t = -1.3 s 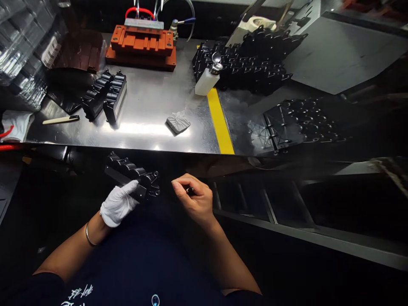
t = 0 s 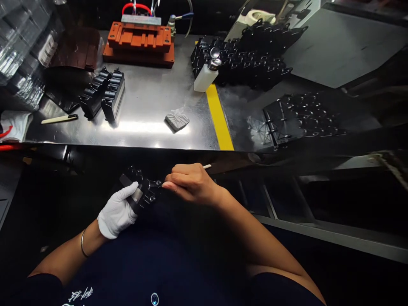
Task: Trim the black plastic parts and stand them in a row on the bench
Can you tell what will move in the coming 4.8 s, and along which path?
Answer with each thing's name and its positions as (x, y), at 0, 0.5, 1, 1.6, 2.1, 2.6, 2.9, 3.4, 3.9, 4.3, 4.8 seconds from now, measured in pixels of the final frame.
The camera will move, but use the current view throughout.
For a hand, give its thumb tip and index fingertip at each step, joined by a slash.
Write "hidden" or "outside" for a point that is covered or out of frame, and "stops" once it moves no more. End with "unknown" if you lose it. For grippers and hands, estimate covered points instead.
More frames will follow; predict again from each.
black plastic part: (139, 189) (135, 180) (137, 181) (134, 182) (133, 181) (134, 182) (133, 180) (117, 172) (118, 174) (117, 173) (128, 178)
slim trimming knife: (184, 175) (172, 173) (163, 179) (165, 183) (166, 185) (166, 185) (166, 179) (162, 186) (174, 184) (175, 185) (188, 184)
left hand: (135, 185)/(142, 181) (130, 181)/(131, 175) (135, 181)/(140, 175) (134, 185)/(137, 179) (135, 185)/(137, 180) (137, 186)/(139, 184) (140, 185)/(139, 186) (133, 182)/(130, 167) (135, 181)/(132, 172) (137, 180)/(136, 179) (143, 185)/(145, 185)
right hand: (164, 185)/(171, 190) (172, 172)/(161, 182) (160, 178)/(153, 183) (163, 187)/(154, 185) (163, 188)/(155, 189) (165, 187)/(156, 187) (163, 182)/(155, 178) (159, 188)/(152, 196) (161, 176)/(160, 175) (161, 182)/(158, 187) (159, 212)/(170, 195)

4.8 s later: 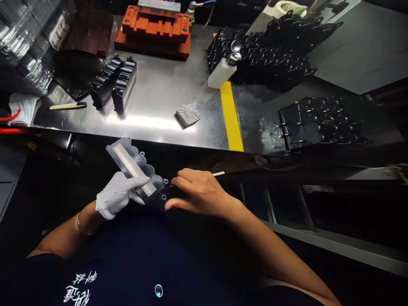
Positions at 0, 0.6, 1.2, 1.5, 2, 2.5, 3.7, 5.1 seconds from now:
black plastic part: (135, 170) (126, 162) (112, 156) (120, 159) (137, 171) (140, 174) (144, 203) (149, 199)
slim trimming knife: (196, 180) (201, 118) (176, 164) (193, 129) (193, 167) (196, 177) (177, 189) (168, 185)
folded grey wiping pad: (187, 116) (187, 115) (146, 168) (181, 121) (188, 120) stops
left hand: (150, 178)/(151, 178) (139, 164)/(144, 159) (131, 157)/(137, 158) (132, 160)/(138, 156) (145, 173)/(146, 177) (145, 174)/(143, 183) (154, 181)/(145, 188) (151, 177)/(143, 184)
right hand: (165, 206)/(176, 190) (179, 127)/(191, 110) (148, 181)/(140, 169) (175, 129)/(181, 115) (159, 198)/(176, 181) (162, 203)/(181, 192) (164, 188)/(158, 190) (166, 186)/(168, 199)

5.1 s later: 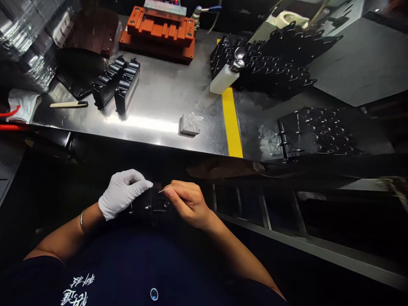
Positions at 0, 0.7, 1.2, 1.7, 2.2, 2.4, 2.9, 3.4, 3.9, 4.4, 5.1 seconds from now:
black plastic part: (148, 202) (149, 202) (151, 204) (149, 195) (142, 188) (142, 188) (144, 186) (154, 190) (147, 155) (142, 91) (141, 82)
slim trimming knife: (168, 190) (169, 193) (174, 199) (174, 192) (183, 181) (183, 182) (171, 180) (181, 212) (172, 182) hidden hidden
left hand: (151, 181)/(142, 187) (151, 180)/(143, 186) (153, 187)/(147, 190) (151, 171)/(142, 181) (146, 163)/(144, 174) (145, 163)/(143, 174) (145, 163)/(143, 172) (147, 171)/(144, 175) (138, 134)/(143, 141) (116, 95)/(105, 87) (135, 124)/(122, 104)
right hand: (166, 190)/(167, 203) (169, 193)/(167, 204) (164, 224)/(174, 211) (162, 199)/(176, 202) (173, 177)/(170, 184) (171, 177)/(169, 183) (170, 184)/(167, 192) (176, 209)/(177, 218) (147, 180)/(158, 164) (139, 76)/(148, 82) (221, 42)/(234, 36)

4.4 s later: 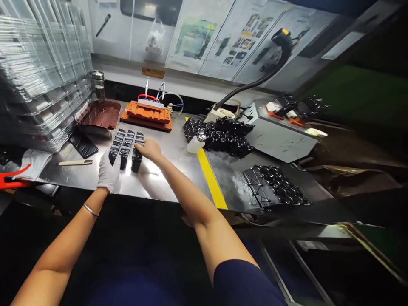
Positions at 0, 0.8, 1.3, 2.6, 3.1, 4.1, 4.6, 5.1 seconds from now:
black plastic part: hidden (192, 122) (155, 189) (148, 207) (152, 212) stops
slim trimming knife: hidden hidden (174, 193) hidden hidden (183, 201) (183, 206) (182, 208)
folded grey wiping pad: (178, 179) (178, 179) (178, 179) (161, 184) (182, 175) stops
left hand: (117, 155)/(109, 147) (131, 178)/(123, 163) unknown
right hand: (136, 142)/(142, 145) (188, 123)/(195, 121) (166, 188)/(166, 187) (162, 188)/(162, 176) (178, 182)/(176, 186) (167, 194)/(171, 200) (165, 203)/(170, 209) (166, 203)/(169, 208)

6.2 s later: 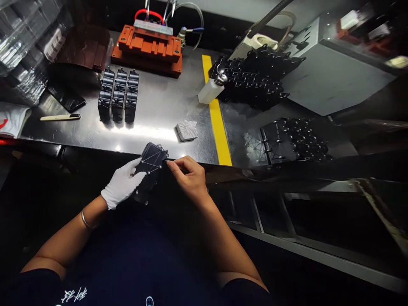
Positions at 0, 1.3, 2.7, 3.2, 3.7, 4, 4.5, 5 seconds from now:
black plastic part: (149, 172) (133, 194) (123, 159) (114, 179) (106, 164) (109, 166) (134, 170) (145, 191)
slim trimming knife: (180, 165) (156, 203) (164, 177) (157, 183) (165, 193) (164, 191) (165, 211) (182, 176)
left hand: (146, 175)/(147, 160) (128, 189)/(132, 175) (135, 160)/(123, 146) (142, 176)/(127, 156) (122, 169)/(113, 152) (132, 175)/(110, 151) (137, 164)/(136, 163) (155, 197)/(152, 179)
right hand: (167, 164)/(169, 169) (149, 199)/(146, 197) (157, 180)/(158, 170) (153, 183)/(150, 182) (161, 195)/(156, 189) (160, 189)/(155, 184) (160, 214)/(155, 210) (174, 173)/(170, 173)

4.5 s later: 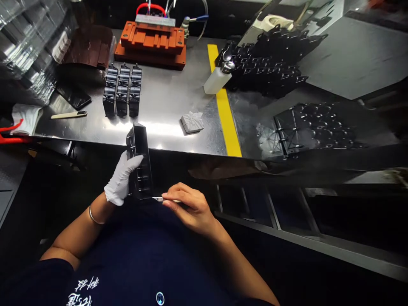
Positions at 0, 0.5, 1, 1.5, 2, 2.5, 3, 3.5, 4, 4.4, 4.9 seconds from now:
black plastic part: (140, 162) (150, 181) (137, 201) (148, 196) (148, 191) (153, 185) (156, 189) (151, 190) (158, 197) (151, 191) (149, 194)
slim trimming knife: (171, 200) (187, 166) (191, 179) (189, 165) (182, 169) (199, 187) (200, 189) (186, 185) (185, 188) (189, 197) (180, 194)
left hand: (142, 155)/(141, 155) (160, 186)/(158, 170) (145, 200)/(155, 192) (150, 198)/(155, 191) (154, 185)/(156, 183) (151, 197)/(143, 173) (153, 206)/(146, 175) (149, 197)/(149, 181) (146, 205)/(154, 194) (146, 201)/(150, 179) (149, 196)/(154, 183)
right hand: (166, 203)/(160, 199) (179, 164)/(175, 163) (187, 181)/(183, 179) (186, 162)/(179, 170) (181, 171)/(174, 176) (170, 195)/(189, 195) (172, 205)/(192, 202) (188, 185)/(186, 196) (182, 188)/(182, 197) (180, 213)/(186, 204) (167, 213)/(177, 194)

